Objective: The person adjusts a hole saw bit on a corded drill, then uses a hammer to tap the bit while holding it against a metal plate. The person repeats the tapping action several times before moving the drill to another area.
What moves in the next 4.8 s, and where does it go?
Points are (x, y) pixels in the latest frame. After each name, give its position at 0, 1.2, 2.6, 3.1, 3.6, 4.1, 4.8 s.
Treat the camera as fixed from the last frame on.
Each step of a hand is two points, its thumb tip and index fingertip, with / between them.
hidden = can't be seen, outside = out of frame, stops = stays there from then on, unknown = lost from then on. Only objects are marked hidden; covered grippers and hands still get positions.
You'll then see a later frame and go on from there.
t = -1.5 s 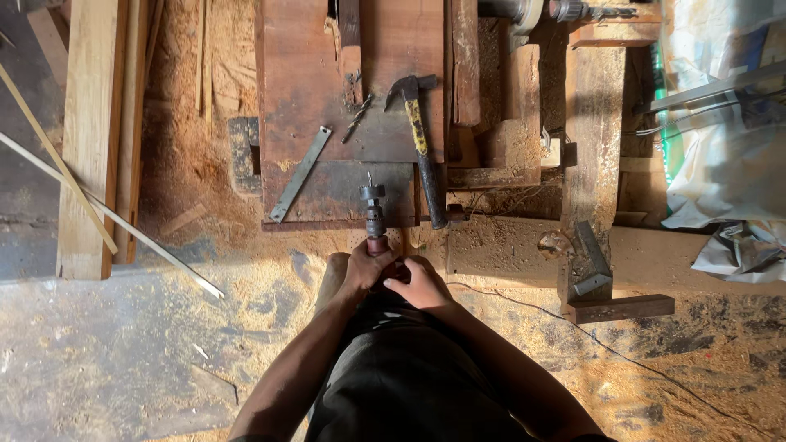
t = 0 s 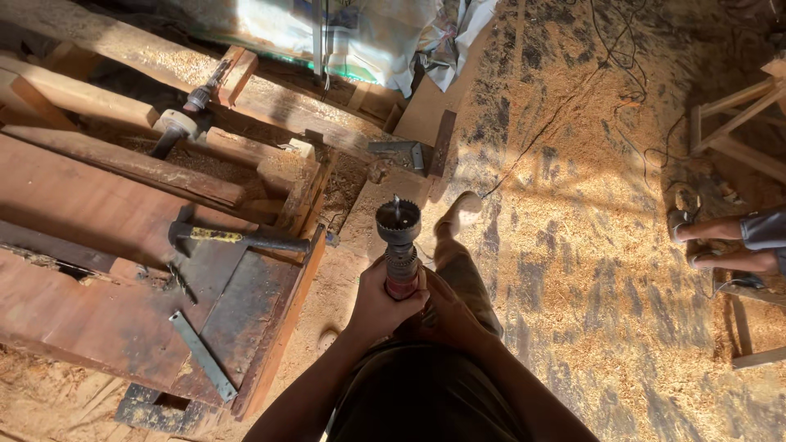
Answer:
red corded drill with hole saw: (402, 282) (479, 239) (497, 264) (541, 248) (547, 244) (514, 239) (508, 275)
left hand: (427, 292)/(417, 275) (526, 210)/(515, 202) (550, 247)/(546, 236) (559, 253)/(559, 226) (562, 251)/(564, 232) (545, 223)/(540, 212) (524, 281)/(546, 278)
right hand: (414, 309)/(421, 265) (463, 256)/(464, 238) (471, 283)/(463, 265) (569, 220)/(552, 164) (600, 220)/(552, 174) (506, 272)/(505, 214) (517, 306)/(529, 269)

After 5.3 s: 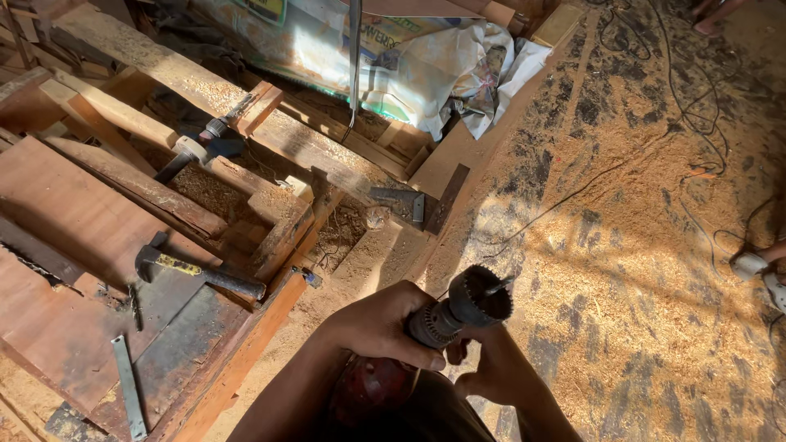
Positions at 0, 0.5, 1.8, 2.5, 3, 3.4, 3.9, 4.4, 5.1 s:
red corded drill with hole saw: (395, 359) (425, 347) (398, 358) (396, 358) (386, 326) (361, 315) (299, 345) (300, 338) (321, 345)
left hand: (434, 369)/(434, 353) (454, 357)/(442, 345) (432, 353)/(424, 342) (431, 354)/(422, 338) (401, 339)/(390, 317) (365, 311)/(346, 295) (157, 436)/(231, 368) (312, 354)/(305, 362) (343, 351)/(330, 366)
right hand: (438, 385)/(436, 326) (445, 329)/(453, 305) (401, 340)/(407, 323) (398, 337)/(406, 325) (399, 299)/(372, 306) (385, 342)/(350, 329) (325, 370)/(310, 355) (330, 359)/(319, 349) (346, 370)/(334, 362)

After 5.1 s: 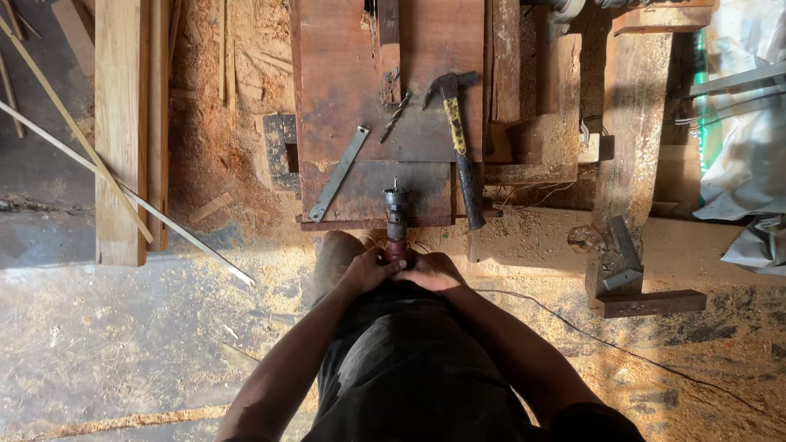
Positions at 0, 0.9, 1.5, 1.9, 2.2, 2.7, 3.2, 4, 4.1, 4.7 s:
red corded drill with hole saw: (395, 249) (394, 248) (383, 242) (383, 242) (381, 241) (383, 241) (374, 245) stops
claw hammer with yellow and black handle: (459, 141) (459, 141) (448, 143) (474, 178) (487, 227) (484, 242) (524, 235) (471, 249) (470, 247) (561, 244)
flat narrow metal plate: (339, 173) (339, 173) (337, 161) (370, 169) (403, 165) (409, 171) (396, 184) (387, 175) stops
left hand: (404, 265)/(384, 255) (399, 258)/(381, 253) (338, 177)/(321, 155) (370, 176)/(379, 183) (409, 166)/(403, 184) (414, 175)/(407, 192) (410, 191)/(399, 204) (401, 181)/(399, 186) (403, 182)/(400, 187) (404, 184)/(394, 196)
right hand: (393, 278)/(389, 254) (390, 272)/(394, 247) (442, 173)/(465, 155) (459, 197)/(468, 204) (472, 236)/(475, 243) (470, 252)/(469, 256) (526, 252)/(508, 250) (474, 258)/(464, 265) (472, 260)/(467, 271) (560, 259)/(535, 250)

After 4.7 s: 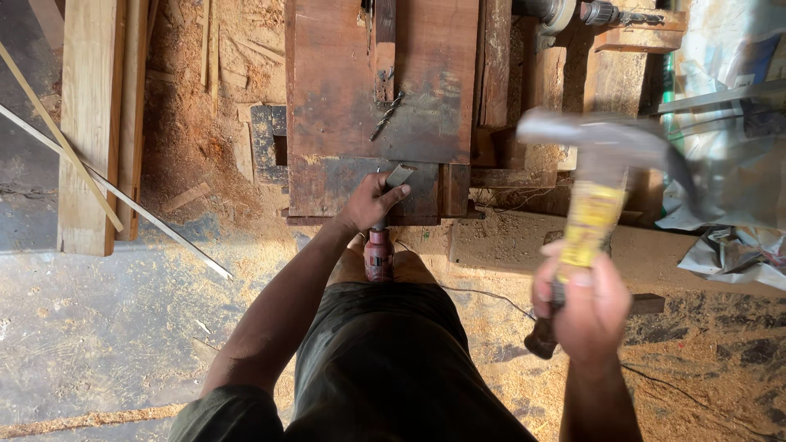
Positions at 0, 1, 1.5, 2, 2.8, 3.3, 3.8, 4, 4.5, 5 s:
red corded drill with hole saw: (378, 242) (364, 239) (367, 241) (364, 234) (363, 232) (360, 247) (352, 236) (351, 236) (346, 239) (344, 232)
claw hammer with yellow and black handle: (580, 252) (457, 245) (613, 254) (455, 237) (477, 237) (447, 257) (444, 242) (445, 242) (466, 235) (435, 243)
flat narrow metal plate: (394, 180) (378, 173) (378, 181) (350, 160) (370, 171) (342, 183) (353, 175) (353, 175) (359, 186) (338, 170)
left hand: (410, 185)/(399, 196) (391, 178)/(387, 186) (390, 186)/(384, 193) (363, 170)/(365, 176) (384, 179)/(377, 187) (358, 178)/(359, 176) (368, 183)/(362, 189) (367, 182)/(362, 188) (368, 190)/(366, 191) (354, 180)/(345, 189)
right hand: (577, 266)/(549, 256) (459, 251)/(459, 268) (612, 283)/(580, 260) (456, 251)/(452, 263) (484, 248)/(467, 248) (447, 260)/(445, 271) (451, 253)/(450, 268) (449, 251)/(450, 267) (465, 245)/(461, 256) (439, 249)/(433, 262)

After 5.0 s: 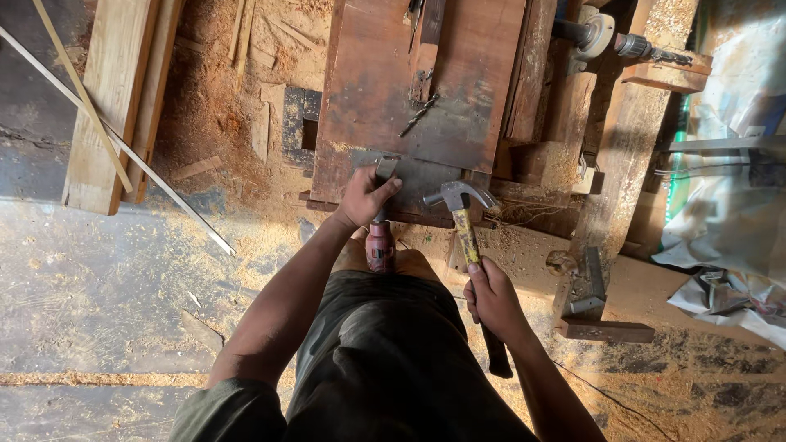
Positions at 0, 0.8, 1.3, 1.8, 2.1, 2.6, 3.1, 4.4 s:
claw hammer with yellow and black handle: (473, 259) (468, 266) (542, 237) (470, 254) (465, 254) (466, 256) (472, 250) (481, 245)
flat narrow metal plate: (384, 172) (391, 176) (393, 183) (358, 182) (378, 160) (384, 159) (387, 161) (394, 165)
left hand: (399, 184)/(388, 191) (402, 188)/(395, 192) (400, 195)/(397, 198) (370, 185)/(363, 202) (375, 154)/(379, 181) (386, 158)/(384, 183) (400, 165)/(388, 184) (405, 171)/(389, 186)
right hand: (473, 266)/(463, 277) (468, 270)/(457, 280) (534, 245)/(512, 244) (469, 257)/(458, 264) (466, 258)/(454, 265) (467, 261)/(455, 268) (472, 255)/(459, 261) (485, 248)/(469, 249)

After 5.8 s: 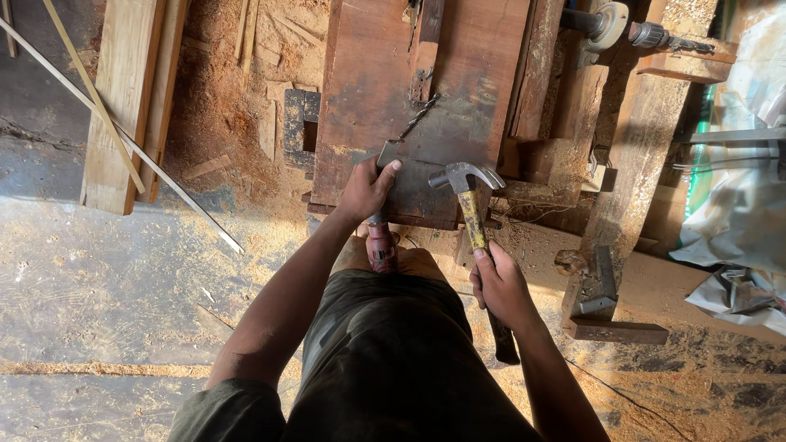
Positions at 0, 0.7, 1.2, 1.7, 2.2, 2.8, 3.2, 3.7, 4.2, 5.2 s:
red corded drill with hole saw: (381, 233) (378, 242) (373, 245) (410, 246) (417, 241) stops
claw hammer with yellow and black handle: (480, 247) (493, 223) (472, 250) (488, 270) (499, 280) stops
flat narrow metal plate: (381, 157) (388, 173) (341, 191) (404, 197) (415, 183) (422, 175) (424, 176) (423, 182) (418, 182) (399, 183)
left hand: (399, 161)/(388, 177) (402, 180)/(383, 189) (370, 207)/(356, 207) (424, 214)/(412, 210) (433, 197)/(423, 203) (445, 199)/(424, 201) (442, 200)/(422, 204) (442, 209)/(423, 211) (436, 204)/(427, 206) (415, 193)/(410, 197)
right hand: (480, 250)/(472, 261) (487, 231)/(479, 232) (469, 254)/(463, 262) (486, 271)/(475, 279) (497, 283)/(486, 290) (497, 283)/(486, 291) (497, 286)/(487, 293) (496, 284)/(488, 296) (492, 285)/(487, 296) (488, 281)/(487, 295)

